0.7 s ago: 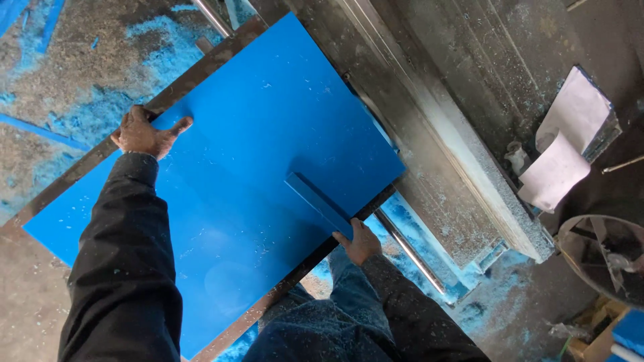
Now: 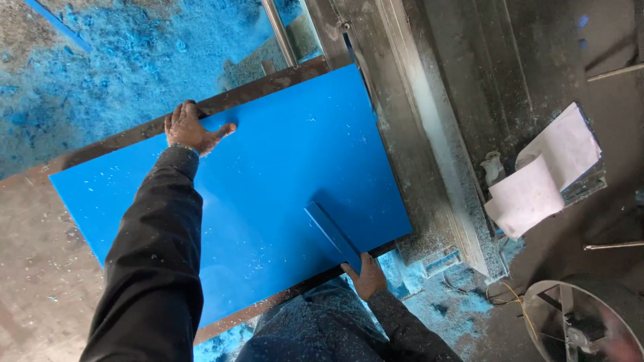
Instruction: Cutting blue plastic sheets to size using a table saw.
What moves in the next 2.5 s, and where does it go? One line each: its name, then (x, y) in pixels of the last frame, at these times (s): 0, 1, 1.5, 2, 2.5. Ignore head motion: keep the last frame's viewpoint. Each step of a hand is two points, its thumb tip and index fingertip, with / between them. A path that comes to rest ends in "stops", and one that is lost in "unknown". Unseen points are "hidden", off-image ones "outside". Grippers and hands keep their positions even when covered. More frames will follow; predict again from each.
large blue plastic sheet: (241, 196) (256, 252) (281, 238) (298, 225) (296, 226)
narrow blue plastic strip: (334, 236) (349, 278) (371, 260) (382, 250) (380, 251)
metal sliding saw table: (55, 251) (96, 308) stops
left hand: (234, 129)/(192, 105) (132, 253)/(86, 263) (160, 243)/(121, 252) (175, 231)/(136, 240) (176, 231)/(131, 241)
right hand: (343, 269)/(362, 249) (357, 308)/(375, 288) (377, 294)/(395, 275) (387, 285)/(406, 267) (387, 285)/(406, 269)

